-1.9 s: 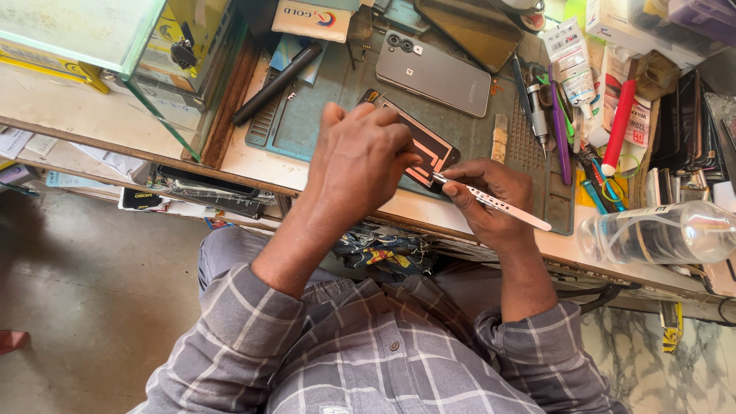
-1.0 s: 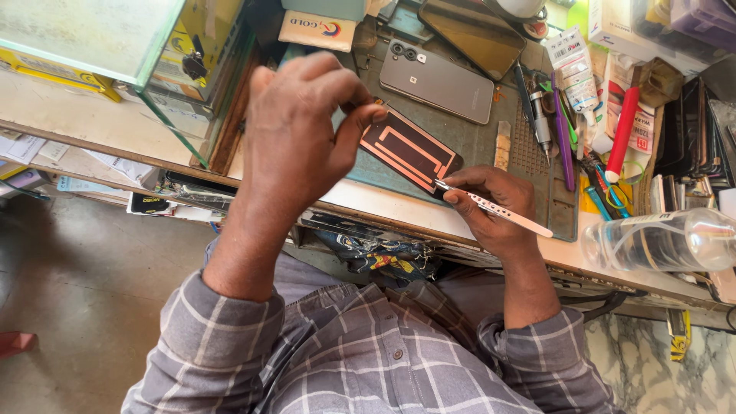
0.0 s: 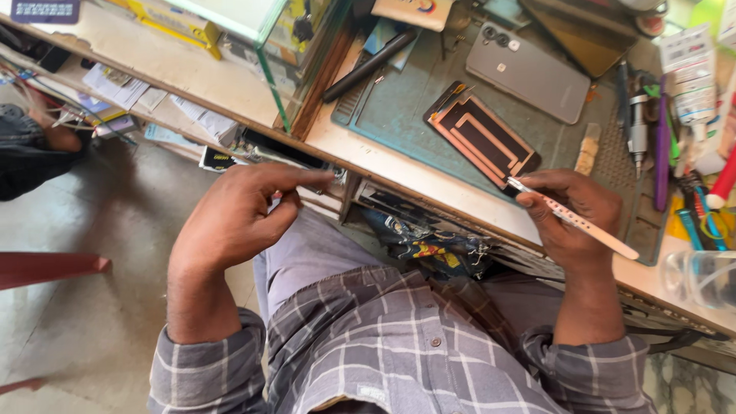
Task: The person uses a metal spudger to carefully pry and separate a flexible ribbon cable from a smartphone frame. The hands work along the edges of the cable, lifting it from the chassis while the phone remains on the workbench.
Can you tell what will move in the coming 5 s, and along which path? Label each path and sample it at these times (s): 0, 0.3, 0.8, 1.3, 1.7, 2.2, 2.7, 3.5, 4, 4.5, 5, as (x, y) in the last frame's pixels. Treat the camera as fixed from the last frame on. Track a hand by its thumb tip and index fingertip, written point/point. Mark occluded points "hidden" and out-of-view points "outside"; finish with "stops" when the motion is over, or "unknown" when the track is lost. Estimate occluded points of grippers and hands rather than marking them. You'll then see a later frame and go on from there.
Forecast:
metal spudger tool with perforated handle: (573, 219) (577, 218) (572, 202) (539, 204) (540, 199) (533, 197) (532, 200) (526, 198) (532, 197) (545, 205) (557, 194)
left hand: (292, 196)/(325, 175) (324, 176)/(331, 167) (424, 124)/(419, 114) (429, 111)/(429, 96) stops
right hand: (520, 193)/(528, 179) (526, 197)/(534, 186) (526, 184)/(533, 165) (497, 186)/(506, 176) (499, 180)/(510, 174) (491, 179)/(505, 175) (487, 181)/(503, 180) (485, 181)/(499, 179) (487, 178)/(498, 180) (500, 184)/(509, 174) (516, 181)/(513, 168)

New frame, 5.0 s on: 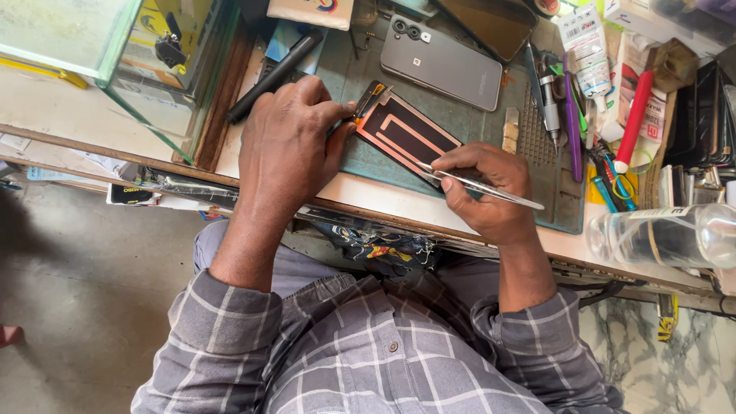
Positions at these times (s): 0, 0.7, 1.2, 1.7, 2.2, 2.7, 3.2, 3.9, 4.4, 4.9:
metal spudger tool with perforated handle: (483, 187) (474, 191) (467, 188) (471, 191) (469, 193) (471, 193) (473, 192) (451, 208) (465, 205) (459, 202)
right hand: (446, 180)/(441, 168) (437, 180)/(436, 172) (432, 180)/(434, 170) (431, 181)/(438, 175) (430, 181)/(435, 176) (432, 181)/(435, 175) (430, 181)/(434, 172) (418, 189)/(419, 182) (426, 186)/(432, 179) (419, 186)/(423, 177)

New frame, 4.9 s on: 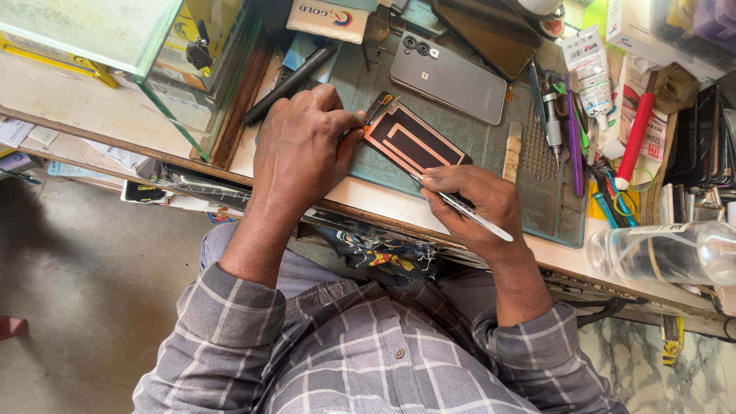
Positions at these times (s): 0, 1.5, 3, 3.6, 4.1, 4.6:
metal spudger tool with perforated handle: (463, 208) (468, 203) (477, 197) (480, 194) (479, 186) (474, 195)
left hand: (361, 131)/(361, 122) (360, 128)/(360, 121) (362, 136)/(373, 110) (410, 171)/(405, 166) (411, 154)/(407, 154) (386, 135)/(371, 135)
right hand: (425, 192)/(430, 183) (424, 187)/(435, 185) (433, 185)/(438, 178) (440, 180)/(445, 168) (441, 168)/(439, 159) (435, 177)/(442, 169)

